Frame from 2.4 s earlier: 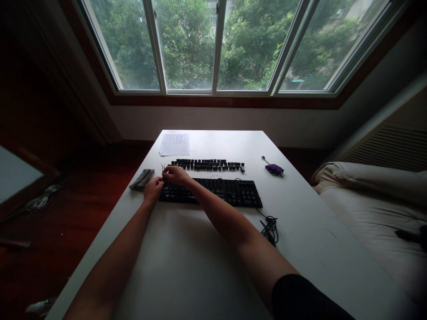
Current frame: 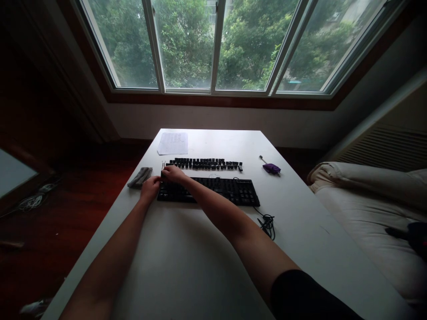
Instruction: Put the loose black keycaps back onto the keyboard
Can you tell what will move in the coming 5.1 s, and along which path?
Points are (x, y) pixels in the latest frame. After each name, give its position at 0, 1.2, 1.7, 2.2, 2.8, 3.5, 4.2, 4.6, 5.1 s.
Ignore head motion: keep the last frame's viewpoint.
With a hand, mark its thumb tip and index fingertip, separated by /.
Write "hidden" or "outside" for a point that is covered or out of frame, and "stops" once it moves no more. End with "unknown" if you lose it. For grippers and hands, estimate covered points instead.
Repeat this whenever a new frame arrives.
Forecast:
wire keycap puller: (163, 169) (164, 179) (165, 180) (169, 177) (176, 172) (174, 175) stops
left hand: (160, 181)/(164, 179) (161, 183)/(164, 180) (161, 182)/(164, 180) (163, 182)/(165, 180) (170, 181)/(171, 175) (168, 179)/(168, 172) stops
right hand: (164, 172)/(163, 176) (165, 183)/(164, 182) (165, 184)/(164, 183) (169, 179)/(167, 178) (178, 172)/(177, 172) (176, 173)/(175, 175) (179, 171)/(176, 170) stops

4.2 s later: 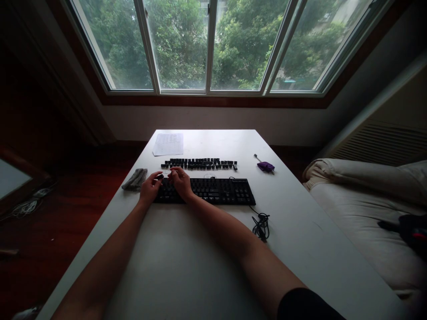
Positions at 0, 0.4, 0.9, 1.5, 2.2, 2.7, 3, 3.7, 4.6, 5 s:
left hand: (162, 180)/(163, 173) (161, 178)/(162, 173) (160, 179)/(161, 172) (161, 179)/(161, 172) (159, 179)/(159, 174) (161, 172)/(161, 171) (161, 169)/(161, 169) (158, 172)/(160, 169) stops

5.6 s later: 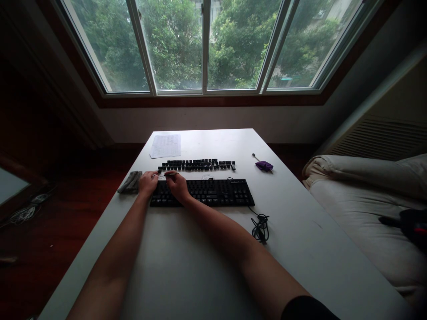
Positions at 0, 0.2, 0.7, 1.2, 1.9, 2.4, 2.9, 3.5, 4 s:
wire keycap puller: (168, 177) (168, 177) (168, 177) (168, 177) (165, 178) (163, 178) (160, 178) (155, 184) (156, 184)
right hand: (167, 177)/(165, 175) (168, 177)/(165, 175) (168, 178)/(165, 175) (168, 177)/(165, 175) (165, 178)/(164, 179) (162, 182)/(161, 182) (161, 184)/(160, 184) (158, 192)/(158, 190) (155, 191)/(157, 190)

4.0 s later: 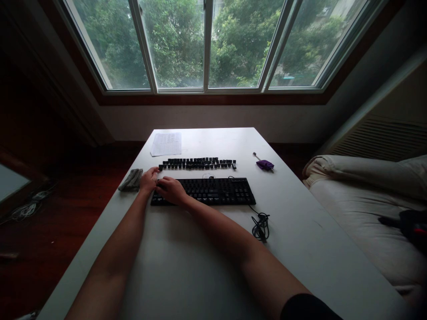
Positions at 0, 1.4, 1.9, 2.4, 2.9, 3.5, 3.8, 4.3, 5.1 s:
wire keycap puller: (157, 182) (160, 182) (171, 178) (173, 175) (175, 174) (183, 171) stops
black keycap: hidden hidden hidden hidden hidden (178, 175) (178, 176) (165, 168) (163, 168)
left hand: (156, 173)/(159, 168) (156, 173)/(159, 169) (161, 173)/(164, 172) (168, 176)/(170, 173) (165, 173)/(168, 170) (175, 180)/(179, 176) (175, 181)/(180, 177) (166, 170)/(166, 166) (164, 171)/(165, 168)
right hand: (155, 189)/(158, 188) (162, 182)/(162, 185) (173, 171)/(171, 174) (177, 169)/(174, 171) (181, 166)/(178, 170) (188, 162)/(185, 165) stops

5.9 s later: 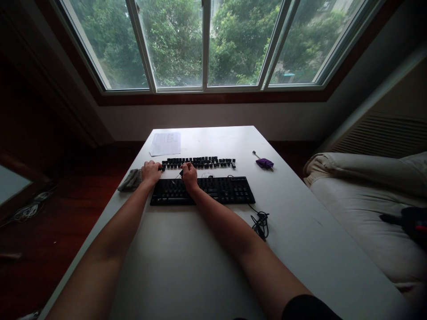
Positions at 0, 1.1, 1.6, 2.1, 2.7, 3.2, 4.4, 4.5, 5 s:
black keyboard: (202, 191) (202, 191) (202, 191) (202, 191) (202, 191) (202, 191) (208, 192) stops
wire keycap puller: (181, 172) (181, 172) (181, 172) (181, 172) (183, 171) (183, 168) (173, 178) (174, 178) (178, 177)
left hand: (161, 171)/(162, 168) (157, 170)/(159, 168) (158, 171)/(159, 168) (156, 171)/(158, 168) (158, 178)/(160, 175) (159, 180)/(161, 179) (166, 181)/(166, 178) stops
right hand: (184, 163)/(183, 168) (184, 163)/(183, 169) (184, 164)/(182, 168) (183, 164)/(182, 169) (184, 164)/(184, 164) (182, 166)/(181, 165) (174, 179)/(172, 178) (175, 179)/(173, 178) (178, 178)/(176, 176)

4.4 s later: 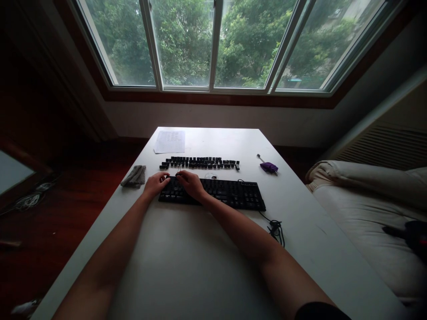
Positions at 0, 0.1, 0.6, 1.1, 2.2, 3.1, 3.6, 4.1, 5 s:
wire keycap puller: (177, 177) (178, 177) (182, 176) (182, 175) (184, 175) (178, 179) (182, 180) (178, 177) (188, 174)
left hand: (169, 179)/(170, 176) (170, 180)/(170, 176) (170, 182)/(172, 175) (170, 181)/(173, 175) (174, 182)/(178, 179) (174, 182)/(177, 179) (174, 182)/(177, 180) (174, 181)/(177, 180) (178, 185)/(182, 181)
right hand: (178, 177)/(176, 176) (179, 178)/(177, 176) (182, 177)/(180, 175) (182, 177)/(180, 176) (183, 177)/(183, 177) (180, 186)/(179, 185) (183, 184)/(182, 183) (180, 179)/(179, 179) (189, 173)/(188, 175)

